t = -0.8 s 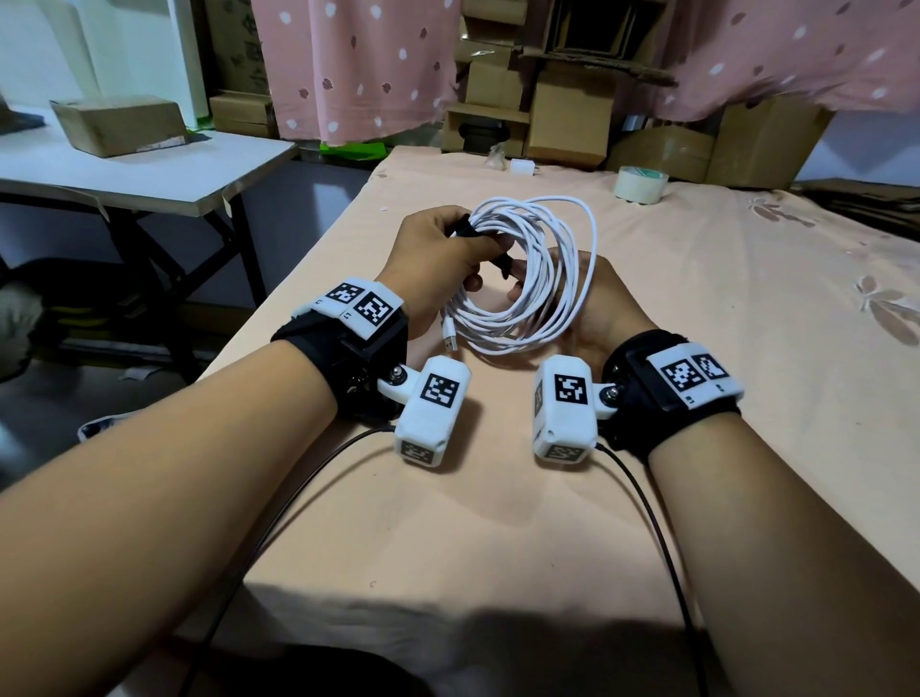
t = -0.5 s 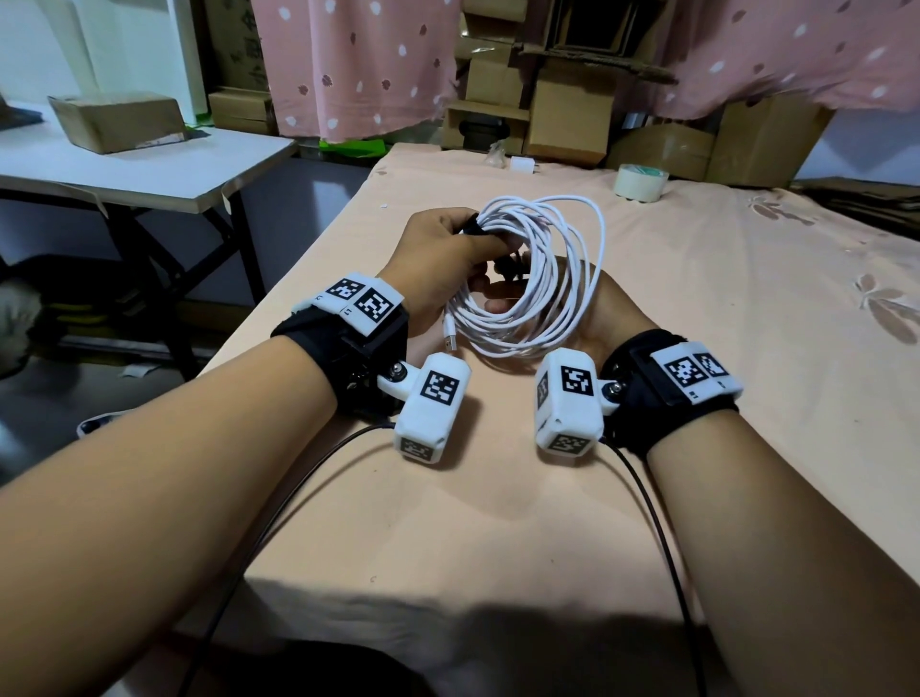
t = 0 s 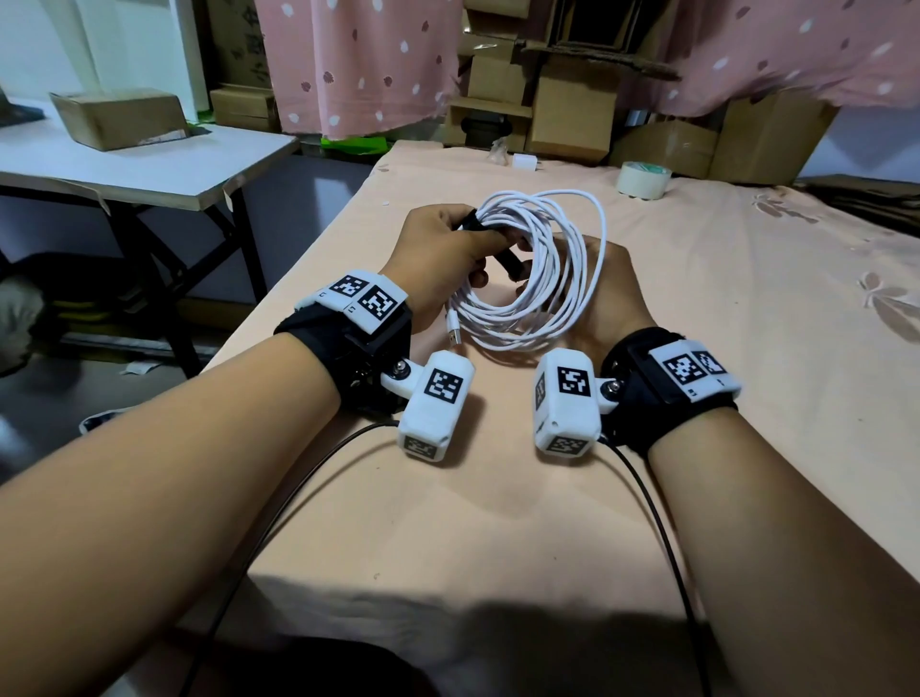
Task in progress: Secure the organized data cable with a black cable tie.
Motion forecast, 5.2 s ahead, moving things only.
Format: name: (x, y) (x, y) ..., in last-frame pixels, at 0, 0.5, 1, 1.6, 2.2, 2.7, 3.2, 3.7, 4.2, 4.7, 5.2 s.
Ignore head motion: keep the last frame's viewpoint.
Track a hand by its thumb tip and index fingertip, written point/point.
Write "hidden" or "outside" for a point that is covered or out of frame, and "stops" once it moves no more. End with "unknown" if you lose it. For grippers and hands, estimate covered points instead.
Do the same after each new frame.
coiled white data cable: (529, 270) (526, 270) (536, 276) (541, 290) (513, 243) (473, 238) (441, 238) (438, 240) (441, 246) (430, 249) (424, 250)
black cable tie: (497, 250) (495, 249) (491, 238) (502, 234) (528, 253) (516, 253) (526, 252) (526, 247) (527, 267) (524, 261) (519, 249)
left hand: (506, 239)/(506, 244) (501, 242)/(494, 246) (502, 250)/(507, 247) (522, 259)/(503, 242) (504, 257)/(507, 278) (533, 266)/(531, 283) (522, 239)/(548, 261) (513, 240)/(544, 255) (535, 249)/(542, 270) (503, 261)/(540, 264) (483, 258)/(510, 273)
right hand: (539, 255)/(536, 265) (525, 244)/(512, 253) (526, 263)/(521, 264) (544, 250)/(541, 266) (520, 247)/(553, 279) (520, 263)/(543, 280) (544, 239)/(539, 261) (552, 246)/(543, 240) (525, 259)/(536, 263) (535, 262)/(543, 256) (547, 248)/(565, 238)

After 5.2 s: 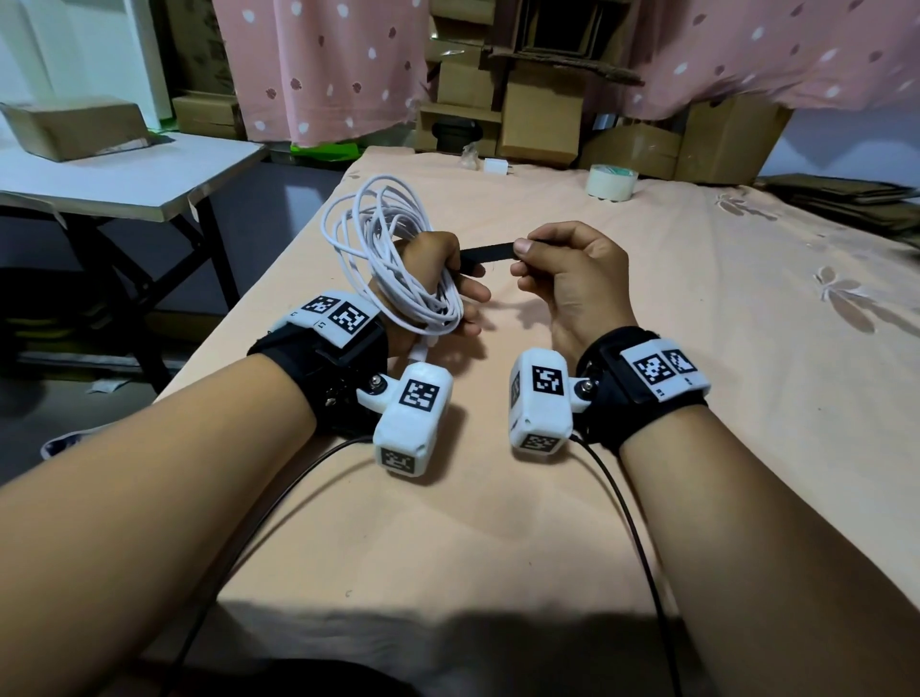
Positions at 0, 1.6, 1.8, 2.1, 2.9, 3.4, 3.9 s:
coiled white data cable: (394, 259) hidden hidden hidden (496, 219) (562, 222) (549, 267)
black cable tie: (489, 254) (463, 268) (462, 269) (461, 276) (480, 254) (495, 238) (491, 252)
right hand: (517, 253)/(533, 242) (476, 267)/(488, 258) (475, 267)/(495, 253) (473, 270)/(482, 264) (508, 236)/(504, 240) unknown

